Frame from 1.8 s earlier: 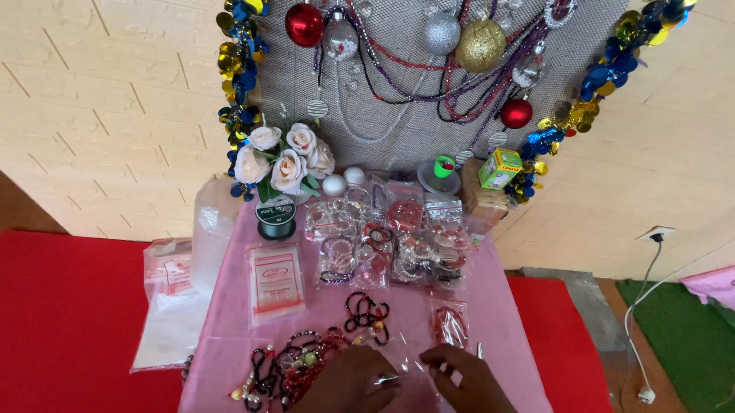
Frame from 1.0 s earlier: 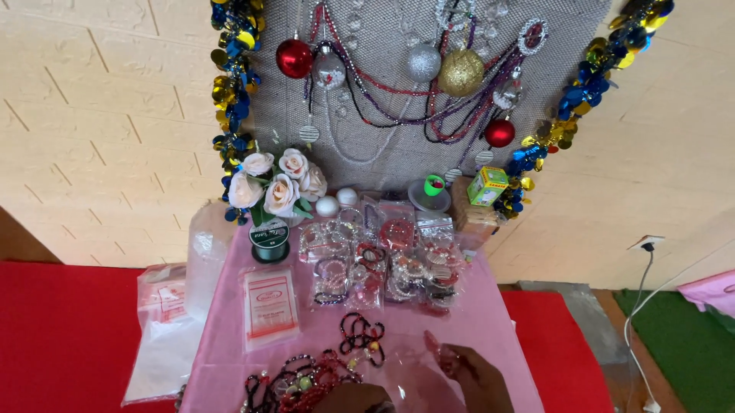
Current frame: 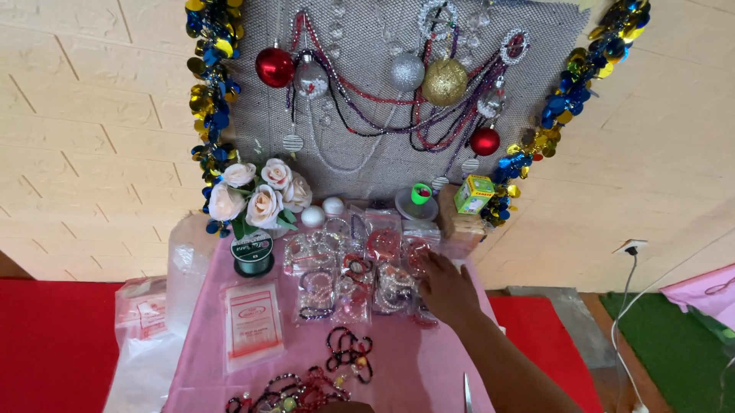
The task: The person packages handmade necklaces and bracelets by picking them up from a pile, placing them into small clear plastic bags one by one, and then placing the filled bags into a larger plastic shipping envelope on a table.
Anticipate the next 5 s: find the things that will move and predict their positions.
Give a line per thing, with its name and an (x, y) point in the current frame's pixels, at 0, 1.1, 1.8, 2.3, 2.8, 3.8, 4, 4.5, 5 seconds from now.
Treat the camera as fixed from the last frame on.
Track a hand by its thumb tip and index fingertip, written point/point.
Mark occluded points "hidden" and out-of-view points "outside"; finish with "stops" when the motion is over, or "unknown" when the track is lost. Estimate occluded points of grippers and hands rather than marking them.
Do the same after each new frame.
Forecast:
black and red handled scissors: (467, 397) (475, 412) outside outside (584, 397) (502, 307) (475, 310) (472, 308) (472, 315)
small clear zip bag: hidden (377, 402) (373, 408) (378, 408) (379, 410) outside outside (389, 411) (388, 398)
left hand: outside/(381, 412) (371, 410)/(376, 388) (365, 406)/(368, 384) (371, 406)/(373, 389) (370, 411)/(372, 394) outside/(373, 398) outside/(376, 397) (378, 412)/(379, 397) (374, 396)/(376, 390)
right hand: (425, 281)/(422, 256) outside outside outside/(447, 412) (556, 396)/(541, 390) (499, 319)/(491, 313) (476, 320)/(476, 312) (472, 319)/(479, 307) (409, 392)/(402, 391)

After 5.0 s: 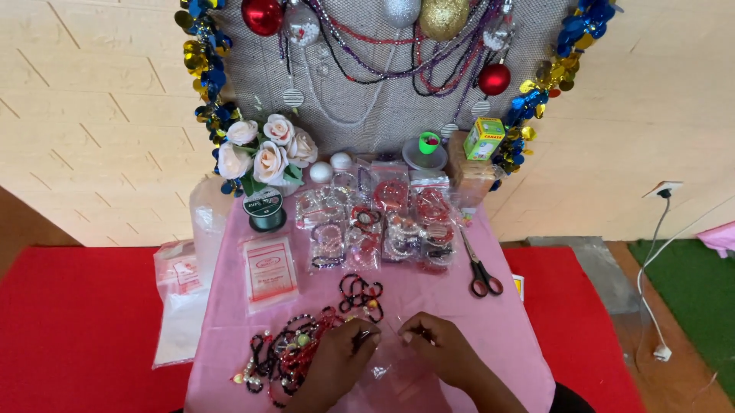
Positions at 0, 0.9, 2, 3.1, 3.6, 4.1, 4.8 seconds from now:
small clear zip bag: (388, 344) (386, 324) (372, 337) (351, 338) (308, 307) (302, 304) (313, 308)
black and red bead necklace: (361, 297) (361, 297) (361, 297) (361, 297) (361, 297) (368, 301) (381, 290)
left hand: (374, 342)/(377, 337) (360, 314)/(356, 296) (367, 351)/(363, 308) (368, 358)/(368, 309) (331, 323)/(328, 292) (323, 320)/(318, 288) (333, 327)/(327, 290)
right hand: (409, 339)/(403, 339) (415, 336)/(414, 337) (398, 341)/(404, 342) (373, 374)/(350, 334) (373, 295)/(361, 280) (378, 316)/(386, 308) (434, 256)/(419, 250)

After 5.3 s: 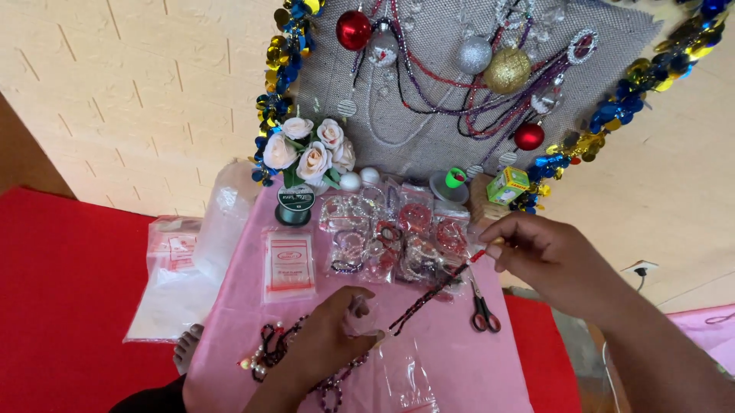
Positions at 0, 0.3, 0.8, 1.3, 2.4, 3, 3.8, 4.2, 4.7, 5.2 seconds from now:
black and red bead necklace: (434, 291) (453, 267) (482, 225) (463, 230) (403, 274) (397, 295) (400, 285) (389, 291) (373, 308) (368, 317)
left hand: (377, 340)/(371, 300) (376, 342)/(367, 306) (380, 331)/(360, 292) (389, 338)/(370, 298) (396, 342)/(376, 302) stops
right hand: (496, 255)/(484, 246) (547, 222)/(529, 213) (608, 131)/(588, 112) (584, 142)/(562, 126) (500, 226)/(475, 216) (484, 250)/(461, 246) (476, 238)/(459, 231) (461, 259)/(436, 251) (425, 289)/(411, 284) (412, 305)/(395, 300)

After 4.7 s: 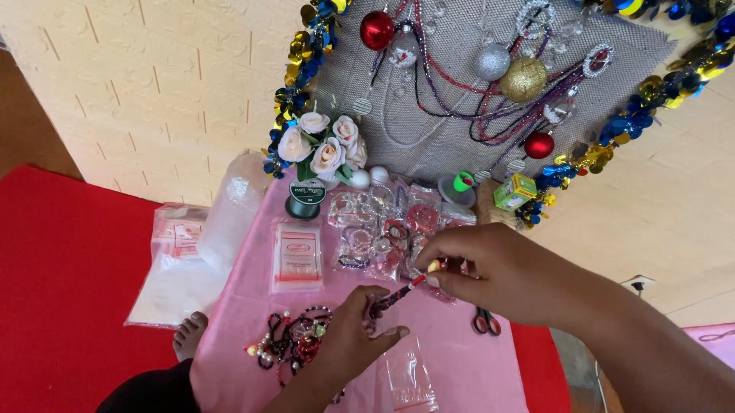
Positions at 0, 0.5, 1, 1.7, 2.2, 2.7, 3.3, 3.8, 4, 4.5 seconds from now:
small clear zip bag: (378, 314) (378, 314) (380, 315) (382, 316) (381, 310) (399, 299) (394, 288) (382, 278) (383, 288) (390, 320)
black and red bead necklace: (399, 295) (387, 306) (379, 308) (374, 316) (373, 317) (395, 314) (388, 302) (380, 293) (381, 304) (381, 331)
left hand: (405, 334)/(386, 294) (402, 333)/(387, 293) (403, 335)/(388, 296) (403, 336)/(389, 299) (403, 338)/(387, 289) (392, 334)/(393, 316) (383, 319)/(386, 295) (376, 313)/(374, 298) (371, 298)/(378, 294) (382, 317)/(387, 316)
right hand: (439, 284)/(425, 278) (423, 300)/(406, 294) (406, 311)/(396, 299) (396, 311)/(397, 299) (407, 319)/(401, 315) (420, 285)/(414, 285) (412, 299)/(415, 303) (397, 318)/(401, 326) (396, 326)/(396, 332) (416, 321)/(410, 315)

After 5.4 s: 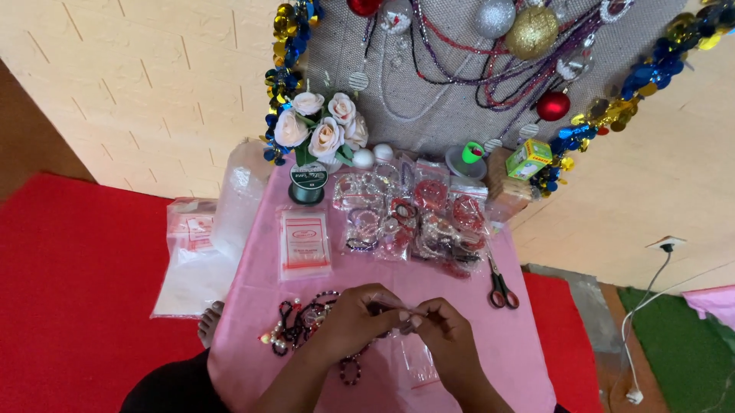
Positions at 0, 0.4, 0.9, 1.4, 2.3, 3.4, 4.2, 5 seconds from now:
black and red bead necklace: (384, 319) (386, 329) (388, 332) (387, 331) (389, 334) (381, 334) (379, 330) (379, 326)
left hand: (403, 318)/(403, 316) (390, 313)/(393, 307) (394, 319)/(397, 310) (389, 316)/(393, 310) (396, 330)/(398, 324) (383, 318)/(386, 312) (381, 311)/(377, 310) (380, 307)/(379, 304)
right hand: (415, 321)/(412, 318) (421, 324)/(416, 319) (417, 324)/(412, 321) (417, 327)/(412, 318) (409, 332)/(405, 324) (408, 335)/(404, 328) (410, 334)/(407, 327) (418, 332)/(413, 324)

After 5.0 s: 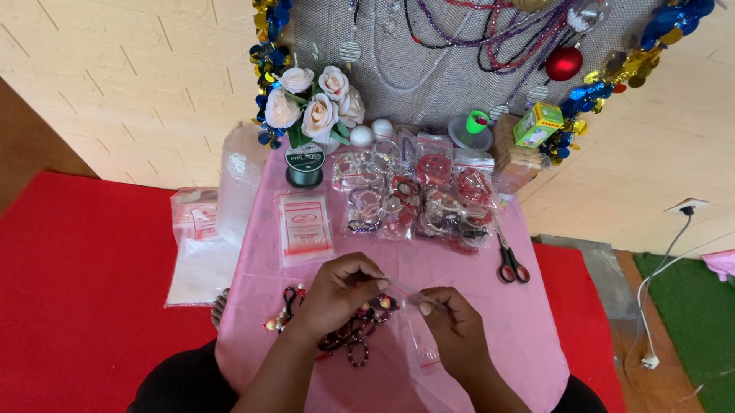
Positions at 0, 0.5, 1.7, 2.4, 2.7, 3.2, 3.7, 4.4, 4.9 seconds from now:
small clear zip bag: (394, 299) (426, 281) (417, 280) (406, 274) (410, 273) (408, 283) stops
black and red bead necklace: (382, 305) (417, 300) (417, 291) (411, 286) (411, 286) (412, 293) stops
left hand: (383, 287)/(381, 283) (399, 318)/(411, 294) (403, 293)/(403, 297) (405, 293)/(398, 289) (404, 296)/(405, 275) (405, 295)/(405, 278) (408, 300)/(409, 268) (406, 298)/(408, 268) (404, 296)/(408, 283)
right hand: (424, 309)/(419, 302) (465, 282)/(460, 276) (429, 297)/(419, 289) (420, 305)/(414, 282) (423, 305)/(416, 289) stops

